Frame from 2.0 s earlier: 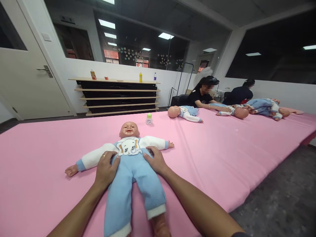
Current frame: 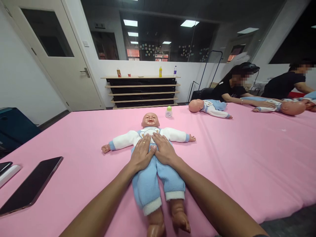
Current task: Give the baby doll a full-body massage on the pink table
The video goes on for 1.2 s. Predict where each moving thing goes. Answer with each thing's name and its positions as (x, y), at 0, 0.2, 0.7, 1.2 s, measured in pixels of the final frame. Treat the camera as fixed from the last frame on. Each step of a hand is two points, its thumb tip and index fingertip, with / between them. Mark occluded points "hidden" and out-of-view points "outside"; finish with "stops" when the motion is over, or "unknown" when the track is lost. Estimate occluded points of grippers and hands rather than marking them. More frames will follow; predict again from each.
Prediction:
left hand: (155, 147)/(151, 135) (151, 145)/(147, 135) (157, 151)/(156, 137) (146, 145)/(138, 136)
right hand: (152, 147)/(150, 135) (154, 144)/(157, 133) (150, 151)/(143, 141) (162, 140)/(164, 134)

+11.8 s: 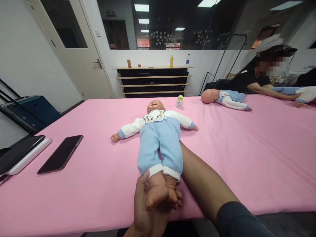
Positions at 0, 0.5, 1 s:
left hand: (150, 170)/(171, 182) (154, 159)/(161, 180) (167, 175)/(159, 178)

